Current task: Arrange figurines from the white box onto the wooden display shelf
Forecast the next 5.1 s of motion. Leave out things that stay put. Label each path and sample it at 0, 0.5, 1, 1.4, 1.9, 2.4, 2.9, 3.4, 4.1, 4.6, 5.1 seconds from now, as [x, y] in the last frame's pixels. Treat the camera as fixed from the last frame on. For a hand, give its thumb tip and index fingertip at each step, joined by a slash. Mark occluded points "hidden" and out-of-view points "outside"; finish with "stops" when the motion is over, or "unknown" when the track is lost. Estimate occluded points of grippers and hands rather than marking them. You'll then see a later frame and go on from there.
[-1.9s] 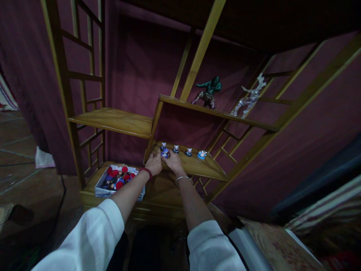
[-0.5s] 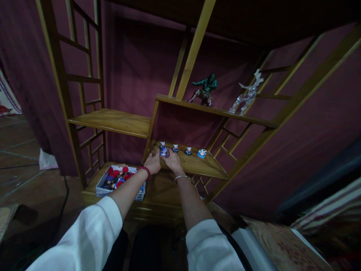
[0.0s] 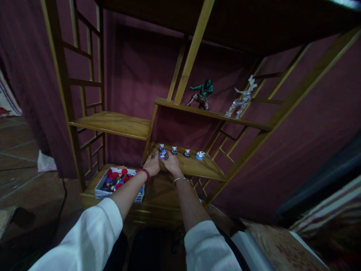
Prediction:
left hand: [156, 166]/[157, 152] [157, 167]/[157, 152] [156, 167]/[157, 152] [156, 166]/[157, 152] [156, 166]/[159, 158] [150, 184]/[157, 169] [142, 197]/[147, 185] [126, 208]/[132, 193] [138, 189]/[145, 184] [157, 172]/[163, 162] [161, 161]/[155, 146]
right hand: [161, 159]/[164, 151] [161, 159]/[164, 152] [161, 159]/[163, 152] [161, 159]/[164, 151] [164, 161]/[166, 154] [163, 172]/[161, 166] [148, 191]/[147, 179] [136, 203]/[134, 192] [143, 199]/[137, 196] [170, 169]/[166, 168] [168, 160]/[168, 153]

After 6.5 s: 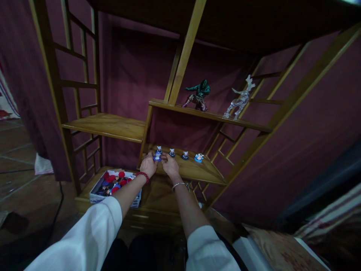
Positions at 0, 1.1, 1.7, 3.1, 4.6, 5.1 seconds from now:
left hand: [156, 162]/[152, 152] [149, 180]/[155, 169] [147, 188]/[152, 175] [162, 170]/[160, 162] stops
right hand: [163, 161]/[162, 154] [164, 170]/[161, 164] [153, 183]/[156, 170] [167, 164]/[162, 158] stops

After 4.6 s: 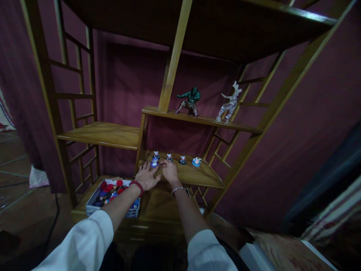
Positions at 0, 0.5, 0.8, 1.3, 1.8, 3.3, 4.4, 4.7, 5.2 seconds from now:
right hand: [165, 167]/[159, 164] [165, 168]/[157, 166] [164, 168]/[157, 165] [164, 166]/[159, 162] [162, 166]/[156, 162] [170, 168]/[167, 164] [169, 168]/[171, 164] [169, 168]/[170, 163] [170, 167]/[175, 163]

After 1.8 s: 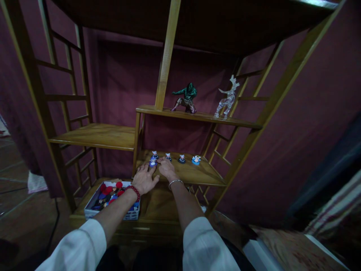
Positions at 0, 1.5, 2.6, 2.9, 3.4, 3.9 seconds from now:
right hand: [161, 166]/[155, 162] [169, 167]/[166, 164] [168, 167]/[170, 163] [168, 168]/[169, 162] [169, 167]/[174, 162] [175, 169]/[182, 163]

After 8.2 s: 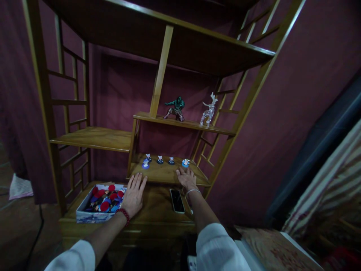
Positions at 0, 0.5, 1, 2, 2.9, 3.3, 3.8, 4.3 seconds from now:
left hand: [140, 195]/[147, 177] [141, 192]/[147, 177] [143, 192]/[147, 176] [144, 192]/[148, 177] [140, 197]/[147, 177] [138, 199]/[145, 178] [124, 234]/[128, 223] [100, 256]/[109, 247]
right hand: [178, 170]/[181, 168] [179, 166]/[182, 164] [179, 165]/[182, 163] [180, 166]/[182, 163] [182, 175]/[181, 171] [179, 183]/[180, 176] [173, 194]/[177, 180] [149, 190]/[146, 180]

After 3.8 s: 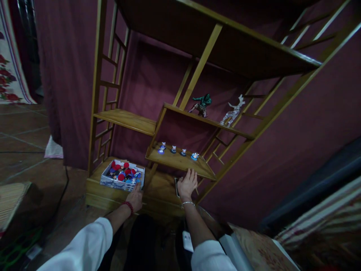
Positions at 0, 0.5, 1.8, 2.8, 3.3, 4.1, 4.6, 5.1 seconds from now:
left hand: [140, 200]/[142, 193] [121, 211]/[126, 207] [128, 187]/[132, 184] [127, 178]/[128, 177] [128, 178]/[130, 177] stops
right hand: [184, 180]/[189, 169] [164, 171]/[162, 163] [136, 187]/[133, 182] [135, 177]/[137, 170] [136, 175]/[136, 169] [135, 170]/[136, 168] [137, 167]/[136, 169] unknown

